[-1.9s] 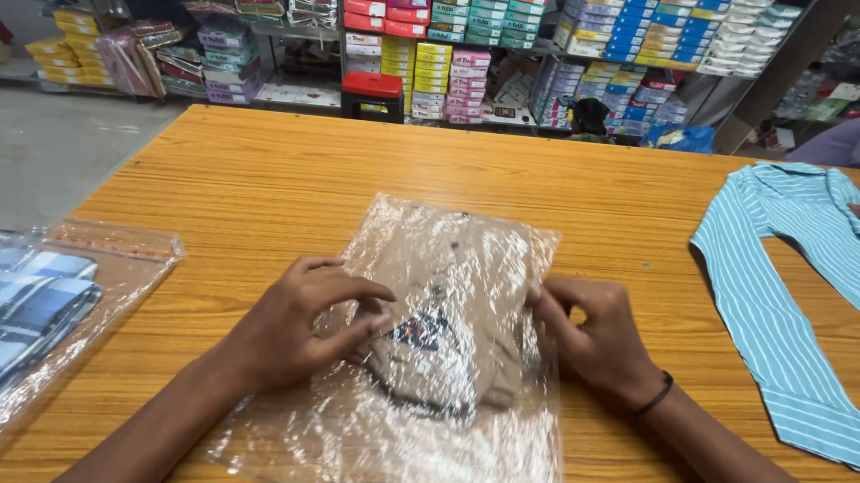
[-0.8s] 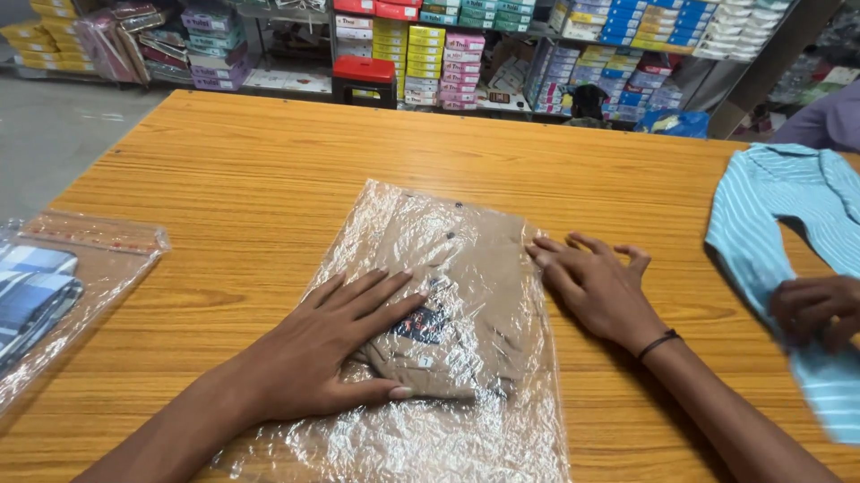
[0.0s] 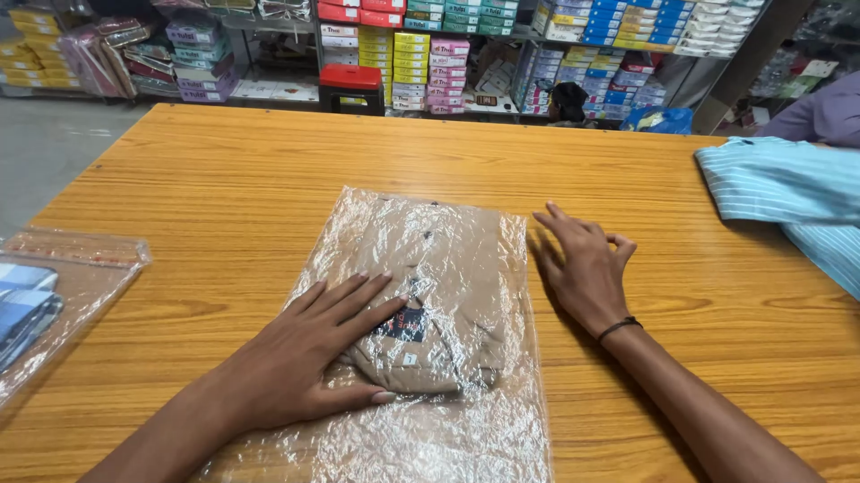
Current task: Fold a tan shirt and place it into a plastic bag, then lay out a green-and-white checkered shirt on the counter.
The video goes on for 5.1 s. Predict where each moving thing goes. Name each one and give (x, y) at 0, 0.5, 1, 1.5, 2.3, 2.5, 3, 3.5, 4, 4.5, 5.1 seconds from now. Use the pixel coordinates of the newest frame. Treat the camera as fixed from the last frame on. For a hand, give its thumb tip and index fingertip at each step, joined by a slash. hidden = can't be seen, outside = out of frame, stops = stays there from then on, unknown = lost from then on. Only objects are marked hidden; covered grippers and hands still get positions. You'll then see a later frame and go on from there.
tan shirt in clear plastic bag: (425, 311) (413, 305) (419, 302) (433, 329) (442, 286) (447, 285) (438, 253) (419, 244) (419, 230) stops
left hand: (386, 403)/(408, 292) (398, 393)/(404, 292) (401, 390)/(402, 297) (392, 396)/(420, 316) (316, 328)/(383, 295) (362, 394)/(398, 320) (357, 341)/(381, 304) (334, 300)/(341, 263) (314, 299)/(339, 267) (336, 308)/(342, 304) (341, 290)/(311, 308)
right hand: (534, 247)/(539, 220) (460, 341)/(430, 285) (467, 343)/(437, 289) (487, 387)/(448, 312) (528, 294)/(523, 286) (509, 312)/(497, 303) (497, 304)/(474, 263) (532, 333)/(484, 299) (533, 292)/(534, 282) (539, 288)/(526, 286) (526, 291)/(537, 275)

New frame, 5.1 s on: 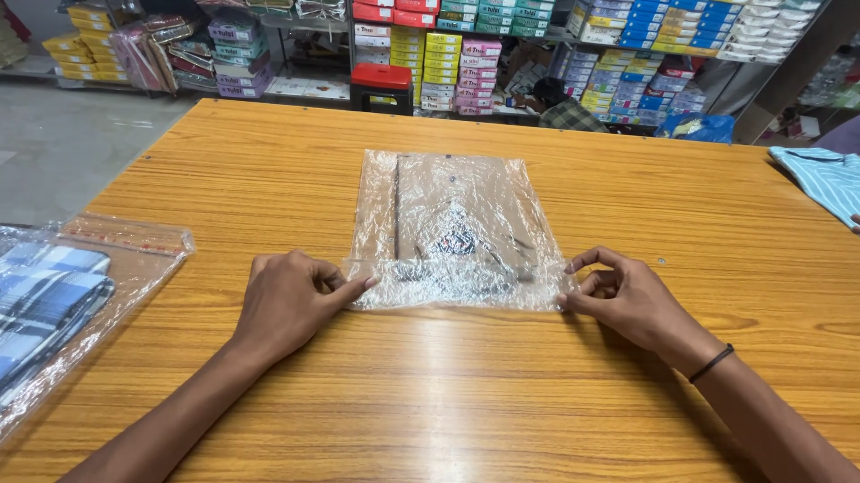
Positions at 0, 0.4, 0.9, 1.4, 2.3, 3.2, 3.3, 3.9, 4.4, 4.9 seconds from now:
tan shirt in clear plastic bag: (454, 227) (454, 227) (452, 228) (454, 237) (445, 317) (455, 350) (453, 349) (485, 345) (479, 344) (469, 330)
left hand: (371, 286)/(341, 302) (372, 294)/(319, 310) (374, 299)/(386, 272) (388, 322)/(398, 307) (414, 356)/(410, 296) (447, 396)/(458, 314) (443, 386)/(455, 313) (452, 409)/(455, 350) (452, 426)/(473, 336) (435, 372)/(428, 307)
right hand: (558, 295)/(569, 279) (556, 300)/(578, 278) (564, 301)/(545, 274) (554, 284)/(568, 284) (539, 311)/(546, 252) (504, 375)/(479, 297) (502, 373)/(480, 295) (520, 332)/(512, 268) (484, 388)/(481, 289) (524, 345)/(522, 255)

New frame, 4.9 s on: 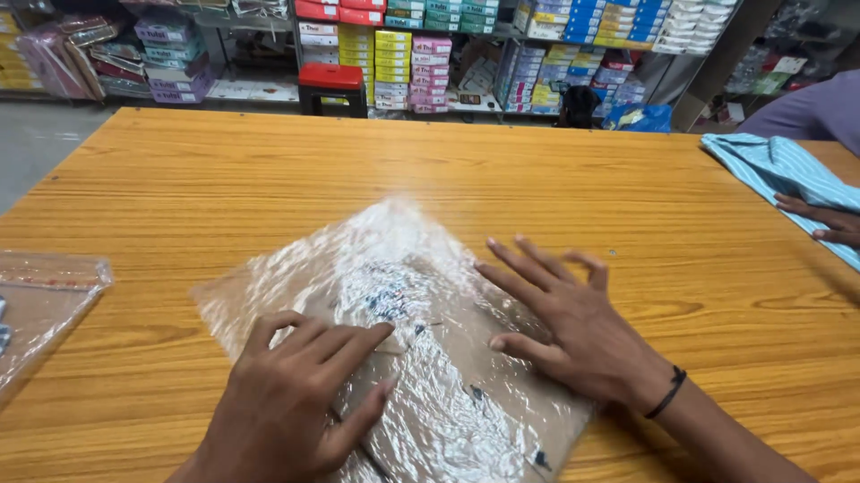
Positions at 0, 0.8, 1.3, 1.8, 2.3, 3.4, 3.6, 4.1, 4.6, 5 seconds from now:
left hand: (395, 394)/(387, 324) (401, 398)/(410, 320) stops
right hand: (487, 356)/(481, 264) (459, 405)/(435, 314) stops

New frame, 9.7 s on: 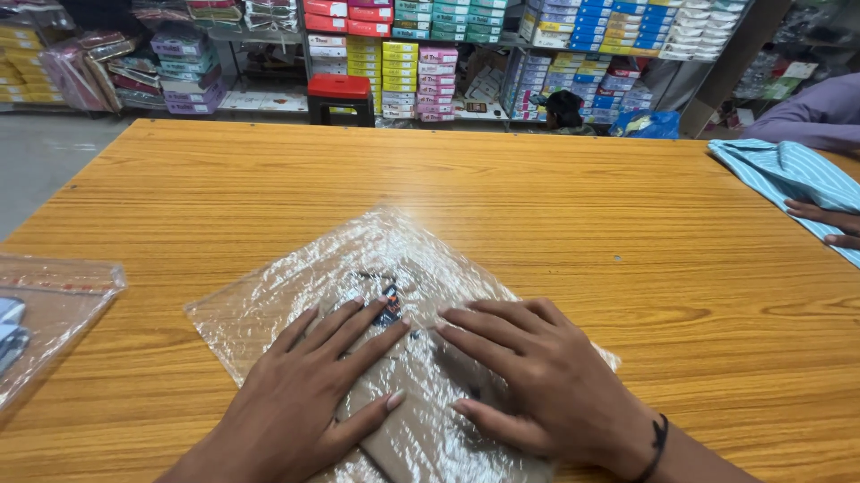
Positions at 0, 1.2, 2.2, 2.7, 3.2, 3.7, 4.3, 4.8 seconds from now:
tan shirt in clear plastic bag: (419, 354) (385, 355) stops
left hand: (395, 401)/(401, 324) (372, 366)/(371, 293) (371, 364)/(372, 291) (371, 365)/(371, 292) (373, 364)/(372, 291) (370, 366)/(365, 295) (371, 363)/(370, 290) (371, 362)/(370, 289)

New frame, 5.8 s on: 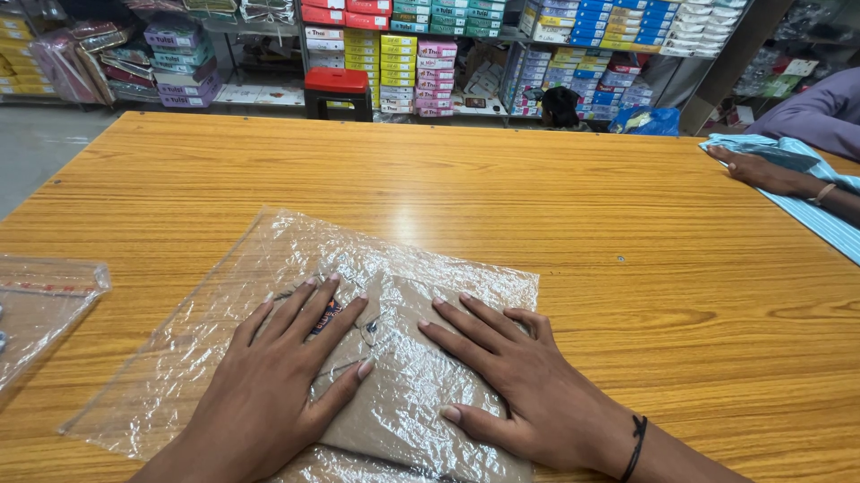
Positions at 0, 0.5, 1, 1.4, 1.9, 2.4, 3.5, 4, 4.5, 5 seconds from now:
tan shirt in clear plastic bag: (375, 357) (413, 361) (418, 363) (418, 363) (418, 363) (418, 363) (425, 394) (423, 408) stops
left hand: (361, 367)/(360, 292) (348, 354)/(349, 283) (394, 432)/(406, 335) (393, 430)/(408, 334) (392, 429)/(409, 334) (390, 433)/(407, 335) (299, 299)/(286, 247) (304, 299)/(296, 266) (284, 278)/(278, 240) (270, 277)/(280, 264)
right hand: (452, 414)/(425, 322) (456, 406)/(454, 335) (441, 423)/(428, 321) (446, 416)/(426, 320) (448, 420)/(432, 322) (448, 418)/(432, 319) (519, 293)/(524, 250) (527, 283)/(537, 237) (522, 288)/(527, 241) (531, 285)/(524, 282)

